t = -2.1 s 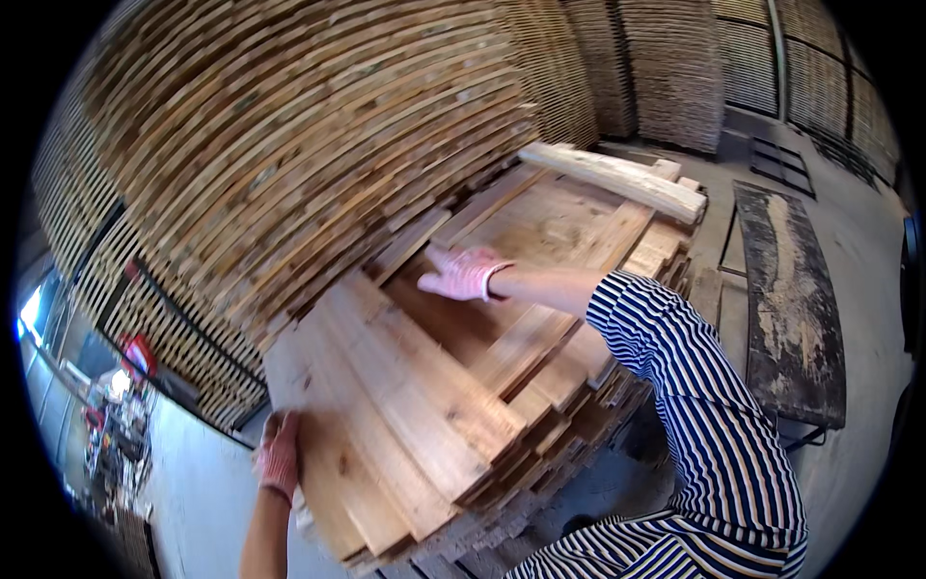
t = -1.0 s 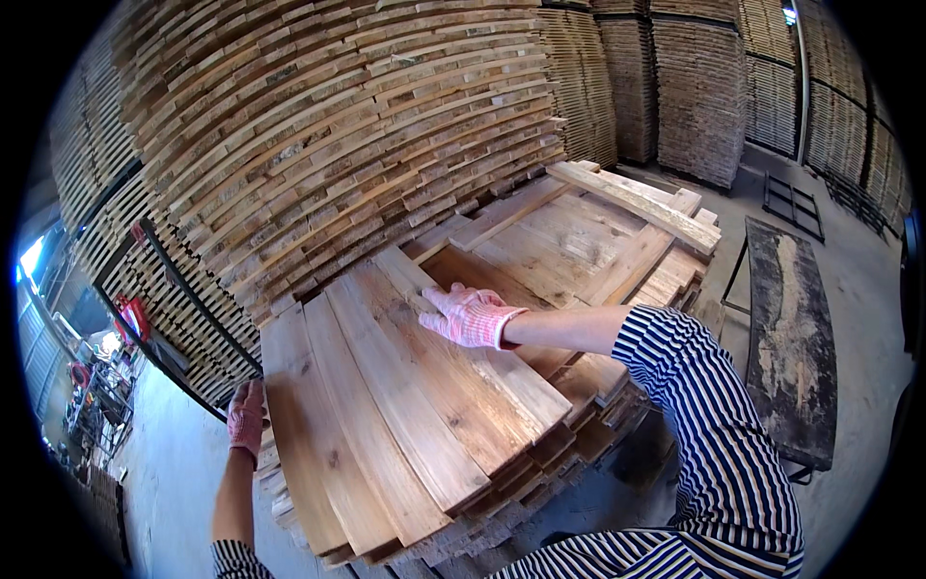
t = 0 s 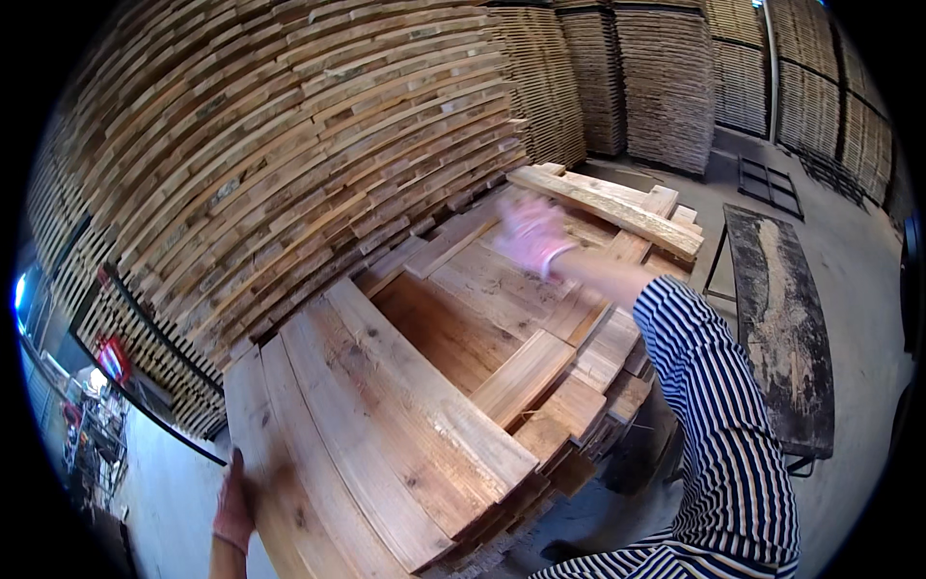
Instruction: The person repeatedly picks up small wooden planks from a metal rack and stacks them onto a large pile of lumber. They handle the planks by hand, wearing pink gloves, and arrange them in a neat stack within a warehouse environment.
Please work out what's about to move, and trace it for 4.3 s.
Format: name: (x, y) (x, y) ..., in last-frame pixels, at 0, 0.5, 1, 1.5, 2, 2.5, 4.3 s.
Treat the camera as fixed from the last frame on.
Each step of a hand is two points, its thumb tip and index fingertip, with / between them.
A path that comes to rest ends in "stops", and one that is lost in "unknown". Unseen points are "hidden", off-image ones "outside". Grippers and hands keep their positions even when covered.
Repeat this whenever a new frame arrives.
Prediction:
narrow wooden plank: (608, 208) (547, 247) (471, 333) (464, 317) hidden hidden hidden
bundle of wooden planks: hidden hidden hidden (357, 537) (357, 537) (357, 537) outside
left hand: (235, 452)/(256, 446) (261, 497)/(277, 506) (287, 486)/(275, 459) (220, 465)/(256, 474) outside (317, 577)/(340, 576) outside
right hand: (501, 240)/(515, 209) (541, 255)/(536, 216) (442, 319)/(437, 293) (459, 295)/(453, 265) (287, 363)/(262, 324) (257, 503)/(266, 489) (381, 577)/outside

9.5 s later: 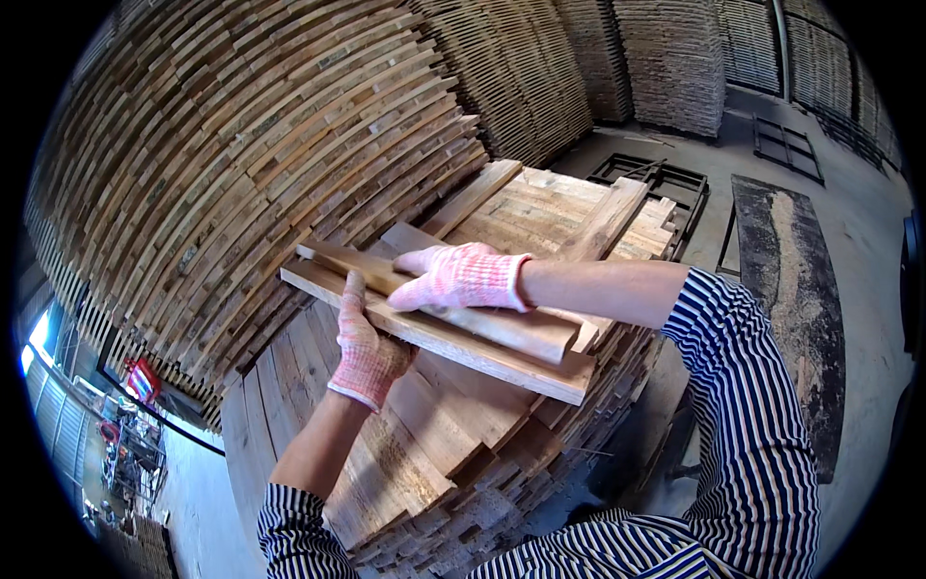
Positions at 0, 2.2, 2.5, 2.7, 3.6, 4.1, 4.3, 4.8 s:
left hand: (349, 269)/(389, 271) (247, 395)/(221, 371) (248, 567)/(247, 557) outside outside (361, 561)/(380, 555) stops
right hand: (396, 306)/(406, 273) (523, 183)/(512, 159) (489, 377)/(477, 330) (451, 523)/(451, 496) (381, 506)/(401, 506) (388, 525)/(409, 529) (386, 535)/(391, 516) (374, 547)/(376, 529)

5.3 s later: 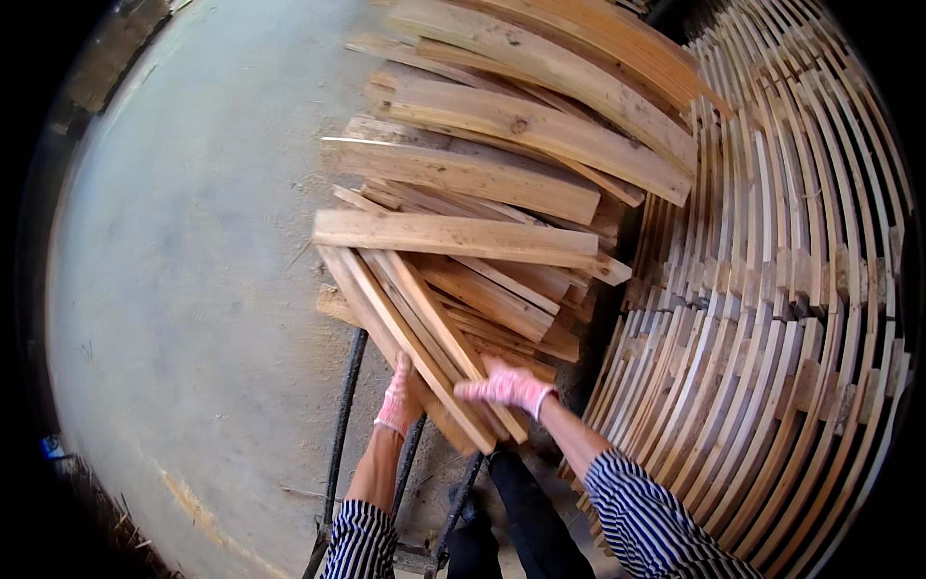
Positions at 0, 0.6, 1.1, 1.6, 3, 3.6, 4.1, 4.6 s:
bundle of wooden planks: (420, 347) (415, 525) hidden hidden hidden hidden hidden hidden
left hand: (408, 351)/(437, 345) (408, 522)/(416, 504) unknown
right hand: (462, 391)/(480, 361) (438, 535)/(434, 512) unknown

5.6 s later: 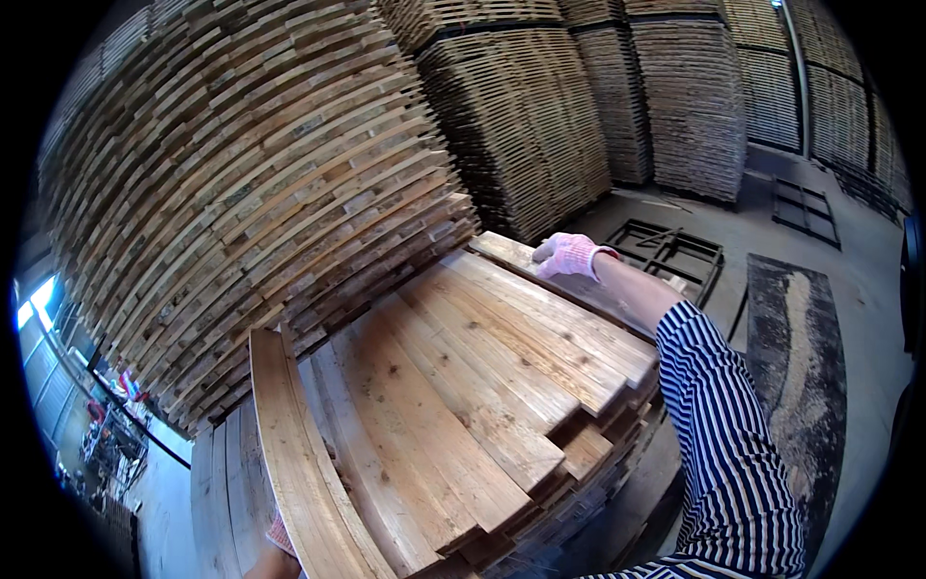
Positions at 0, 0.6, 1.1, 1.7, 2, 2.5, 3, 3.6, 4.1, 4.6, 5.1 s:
bundle of wooden planks: (304, 463) (359, 481) (246, 506) (268, 486) (242, 422) (252, 412) (272, 512) outside stops
light wooden plank: (572, 282) (526, 318) hidden hidden hidden hidden hidden hidden hidden hidden hidden
long wooden plank: hidden (374, 443) (436, 363) (477, 316) (421, 291) (396, 308) (383, 306) stops
left hand: (306, 460)/(330, 458) (320, 447)/(348, 441) (225, 513)/(248, 519) (247, 531)/(227, 494) (222, 466)/(211, 429) (232, 448)/(226, 408) (253, 549)/(235, 497) outside/(155, 578) outside outside outside
right hand: (536, 279)/(530, 258) (303, 452)/(326, 412) (448, 423)/(401, 374) (469, 352)/(426, 322) (422, 307)/(387, 286) (400, 307)/(372, 299) (305, 542)/(256, 499) outside outside (326, 574)/(311, 563) outside/(319, 561)

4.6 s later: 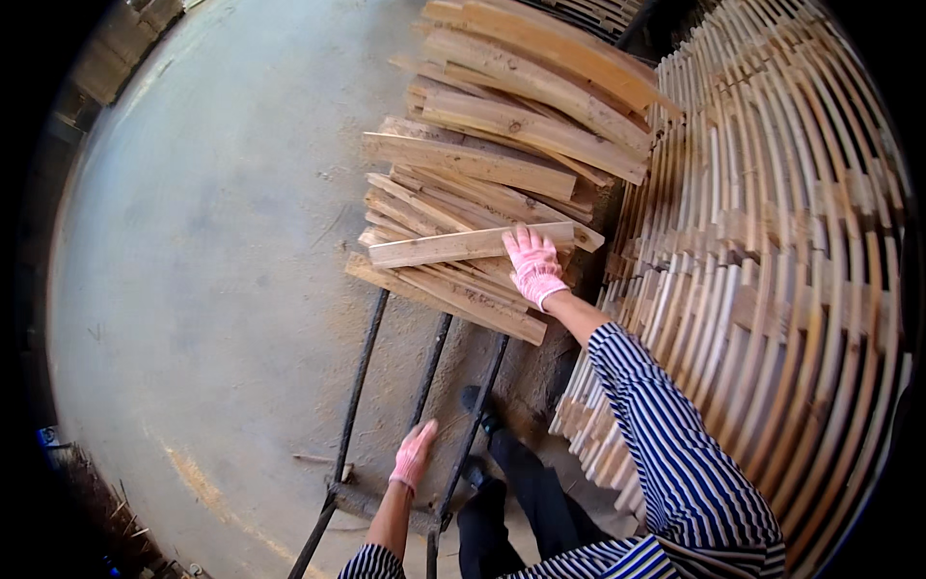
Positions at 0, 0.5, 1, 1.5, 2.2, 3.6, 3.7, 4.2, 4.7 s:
bundle of wooden planks: (446, 297) (441, 300) (386, 379) (421, 358) (447, 477) hidden hidden hidden hidden
light wooden plank: (470, 245) (451, 240) (449, 237) (438, 339) hidden hidden hidden hidden hidden
left hand: (432, 426)/(434, 430) (465, 304)/(467, 302) (402, 401)/(394, 397) (435, 386)/(437, 378) (470, 569)/(440, 522) unknown
right hand: (509, 274)/(506, 235) (486, 280)/(500, 231) (492, 282)/(499, 235) (451, 407)/(458, 376) (489, 546)/(490, 491) unknown

